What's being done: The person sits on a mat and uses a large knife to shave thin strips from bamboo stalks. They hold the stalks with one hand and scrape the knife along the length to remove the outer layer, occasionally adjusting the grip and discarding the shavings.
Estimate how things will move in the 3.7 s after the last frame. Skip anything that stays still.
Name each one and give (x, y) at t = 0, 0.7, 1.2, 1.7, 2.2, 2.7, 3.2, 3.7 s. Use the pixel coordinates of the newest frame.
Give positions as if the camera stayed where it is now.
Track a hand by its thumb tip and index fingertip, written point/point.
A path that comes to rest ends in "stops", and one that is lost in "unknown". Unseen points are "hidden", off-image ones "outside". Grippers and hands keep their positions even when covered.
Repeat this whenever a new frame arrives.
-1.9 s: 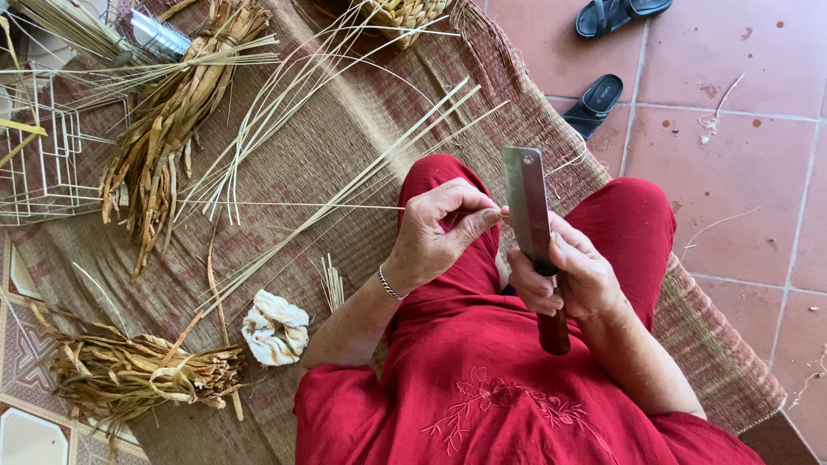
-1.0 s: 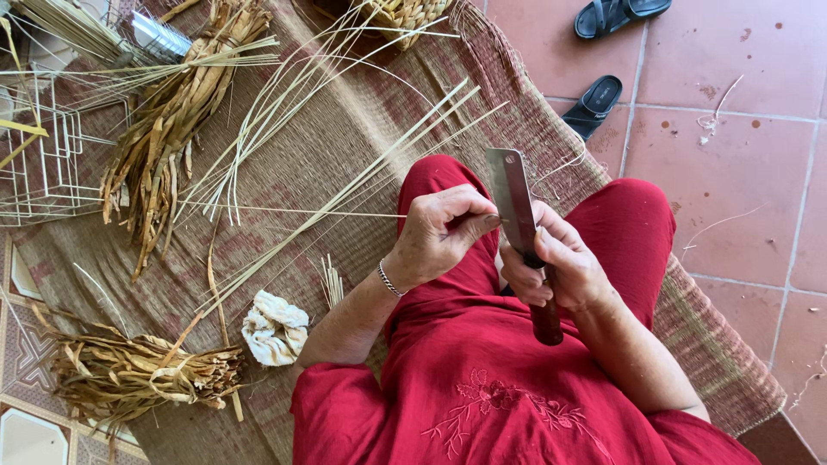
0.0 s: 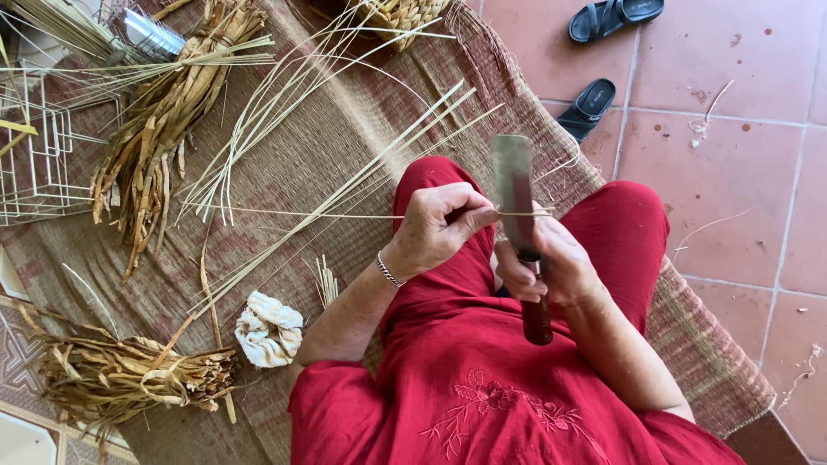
large knife with wooden handle: (522, 238) (514, 239) (568, 217) (533, 233) (526, 231) (567, 211) (509, 232) (547, 208)
thin bamboo strip: (381, 217) (432, 217) (484, 199) (544, 204) (552, 204) (560, 188) (562, 198) (568, 166)
left hand: (497, 214)/(491, 212) (488, 220)/(486, 216) (454, 203)/(452, 206) (476, 215)/(481, 209) (471, 220)/(473, 218) (441, 211)/(445, 209) (471, 214)/(472, 212) (440, 202)/(441, 202)
right hand: (544, 223)/(497, 216) (537, 229)/(489, 209) (605, 205)/(532, 184) (558, 213)/(516, 210) (555, 213)/(497, 204) (603, 188)/(552, 203) (525, 212)/(481, 204) (579, 184)/(520, 170)

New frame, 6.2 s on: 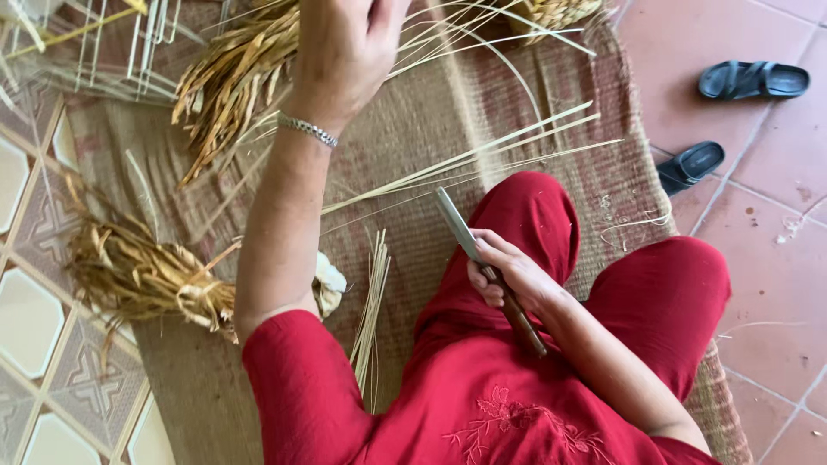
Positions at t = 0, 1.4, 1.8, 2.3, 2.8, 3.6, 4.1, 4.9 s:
large knife with wooden handle: (488, 269) (780, 242) (761, 264) (805, 265) (611, 255) (615, 261) (610, 259) (654, 255)
thin bamboo strip: hidden (524, 172) (509, 175) (441, 156) (332, 125) (325, 172) (325, 161) (469, 174)
left hand: outside/(392, 5) (406, 149)/(405, 155) (392, 154)/(393, 160) (394, 63)/(394, 66) (241, 105)/(260, 102) (278, 152)/(289, 156) (293, 143)/(300, 147) (608, 206)/(610, 193)
right hand: (480, 242)/(460, 234) (824, 231)/(802, 194) (808, 252)/(764, 208) outside/(826, 226) (632, 238)/(596, 213) (645, 244)/(599, 210) (637, 248)/(595, 212) (686, 244)/(649, 203)

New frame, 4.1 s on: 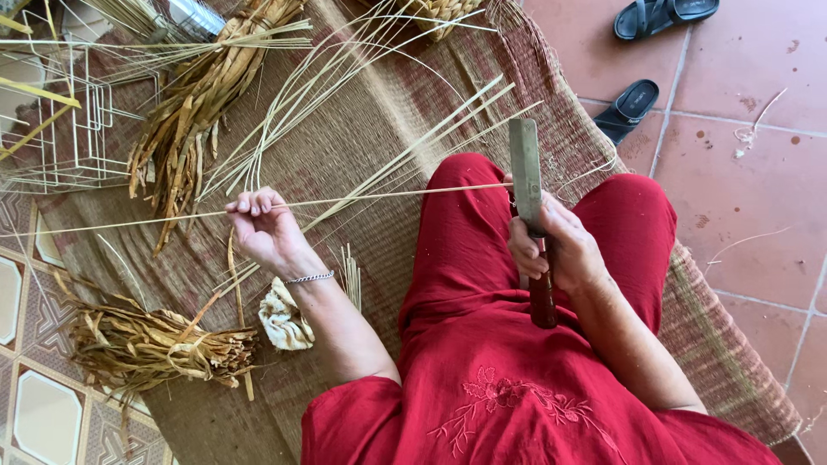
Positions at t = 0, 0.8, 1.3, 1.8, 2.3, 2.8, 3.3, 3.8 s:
large knife with wooden handle: (532, 220) (561, 206) (566, 231) (578, 236) (576, 235) (570, 239) (574, 231) (573, 229)
thin bamboo strip: (258, 209) (367, 186) (381, 189) (390, 188) (390, 191) (384, 200) (390, 201) (397, 204)
left hand: (221, 204)/(228, 205) (504, 173)/(502, 160) (525, 195)/(527, 184) (536, 200)/(538, 189) (536, 202)/(539, 191) (538, 206)/(538, 199) (532, 218)/(533, 200) (513, 212)/(513, 205)
right hand: (549, 202)/(508, 179) (580, 188)/(544, 157) (597, 224)/(535, 181) (616, 231)/(540, 187) (610, 234)/(540, 192) (606, 237)/(546, 203) (616, 227)/(569, 204) (604, 237)/(536, 201)

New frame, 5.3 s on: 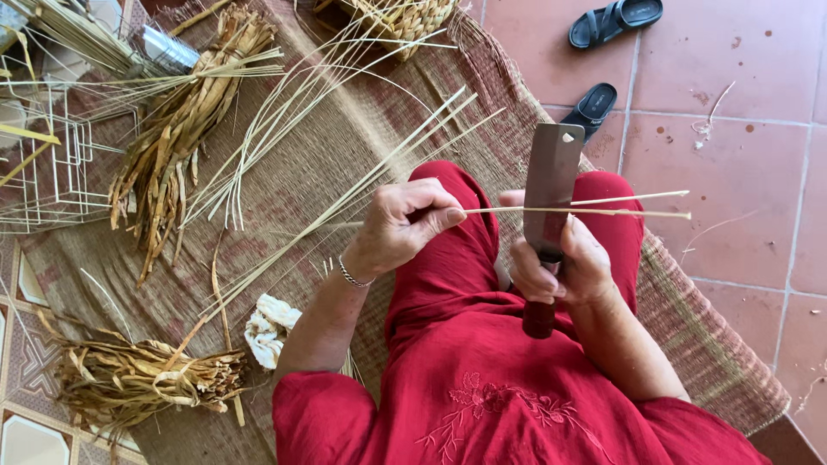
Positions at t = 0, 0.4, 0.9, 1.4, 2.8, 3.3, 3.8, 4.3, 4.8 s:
large knife with wooden handle: (547, 227) (542, 233) (545, 234) (526, 251) (549, 270) (546, 207) (535, 175) (487, 209) (477, 186)
thin bamboo strip: (478, 211) (480, 216) (489, 221) (478, 228) (478, 306) (484, 250) (421, 224) (419, 184) (429, 183)
left hand: (464, 217)/(459, 218) (469, 222)/(465, 222) (475, 227)/(471, 227) (460, 232)/(462, 226) (429, 294)/(430, 283) (401, 231)/(393, 226) (396, 224)/(397, 229) (411, 188)/(412, 192) (413, 162)/(421, 186)
right hand: (580, 227)/(505, 202) (571, 227)/(494, 205) (572, 230)/(503, 214) (557, 245)/(509, 235) (585, 277)/(518, 263) (576, 190)/(525, 179) (560, 151)/(528, 145) (500, 201)/(460, 182) (489, 162)/(457, 162)

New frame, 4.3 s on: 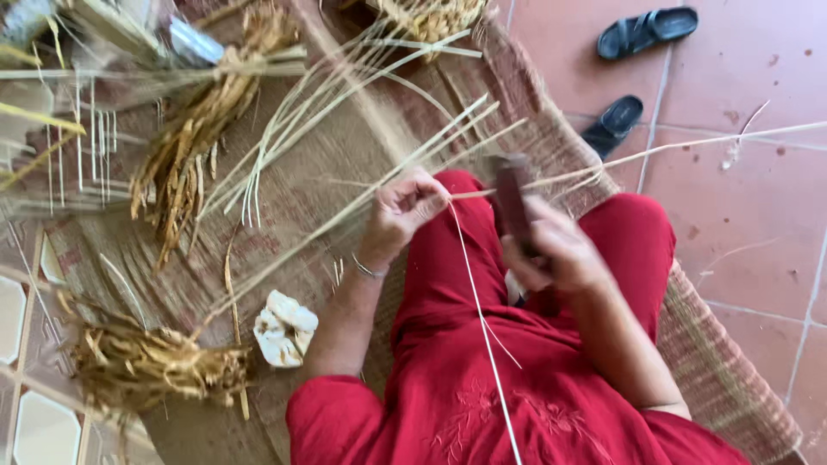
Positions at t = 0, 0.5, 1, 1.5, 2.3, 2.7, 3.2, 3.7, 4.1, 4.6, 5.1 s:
large knife with wooden handle: (519, 230) (508, 204) (518, 192) (545, 186) (582, 187) (559, 196) (533, 214) (497, 239) (480, 237) (465, 249) (474, 239)
thin bamboo strip: (452, 198) (460, 197) (443, 186) (436, 176) (485, 124) (539, 161) (516, 180) (501, 173) (481, 149) (454, 142) (447, 145)
left hand: (443, 201)/(444, 206) (446, 176)/(451, 199) (445, 161)/(440, 183) (442, 157)/(441, 172) (435, 143)/(436, 142) (504, 172)/(509, 168) (498, 188)/(481, 171) (495, 179)/(490, 173) (471, 157)/(469, 158) (450, 150)/(447, 154) (439, 150)/(442, 156)
right hand: (535, 224)/(494, 199) (523, 181)/(490, 179) (528, 161)/(500, 162) (550, 139)/(518, 143) (608, 146)/(563, 137) (580, 174)/(533, 159) (550, 197)/(522, 197) (490, 200)/(480, 220) (467, 199)/(452, 213) (450, 218)/(447, 235) (462, 203)/(452, 217)

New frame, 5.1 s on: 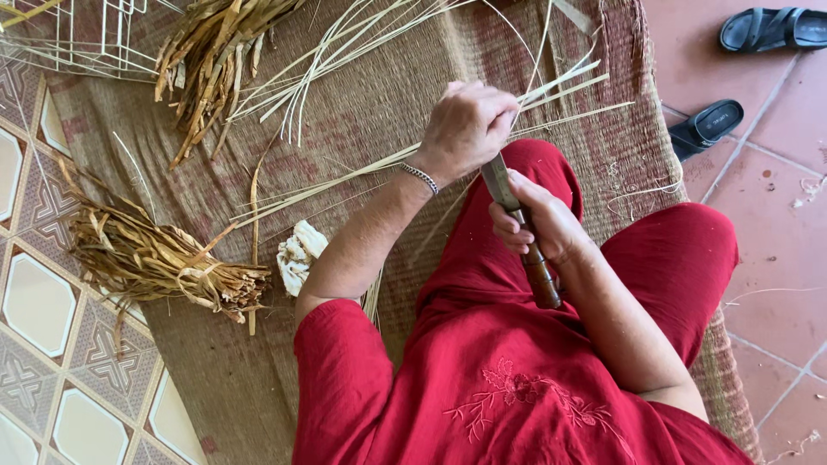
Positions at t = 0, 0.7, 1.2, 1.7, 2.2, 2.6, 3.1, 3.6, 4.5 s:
large knife with wooden handle: (514, 216) (500, 191) (510, 155) (364, 51) (568, 136) (664, 204) (660, 213) (665, 215) (630, 268)
thin bamboo strip: (521, 103) (455, 158) (341, 182) (83, 266) (445, 73) (504, 39) hidden hidden hidden
thin bamboo strip: (407, 176) (407, 176) (407, 176) (407, 176) (407, 176) (407, 176) (407, 176) (561, 118) (580, 152)
thin bamboo strip: hidden hidden hidden hidden hidden hidden hidden (553, 129) (524, 220)
left hand: (510, 106)/(509, 115) (436, 157)/(442, 159) (309, 175)/(308, 165) (203, 287)/(186, 281) (405, 127)/(410, 116) (465, 69)/(467, 42) (495, 139)/(493, 140) (513, 141)/(516, 138) (529, 147)/(537, 145)
right hand: (515, 174)/(498, 186) (504, 155)/(469, 160) (522, 118)/(488, 121) (349, 14)/(355, 49) (589, 102)/(561, 106) (700, 182)/(668, 171) (693, 191)/(669, 175) (697, 199)/(666, 163) (648, 251)/(634, 217)

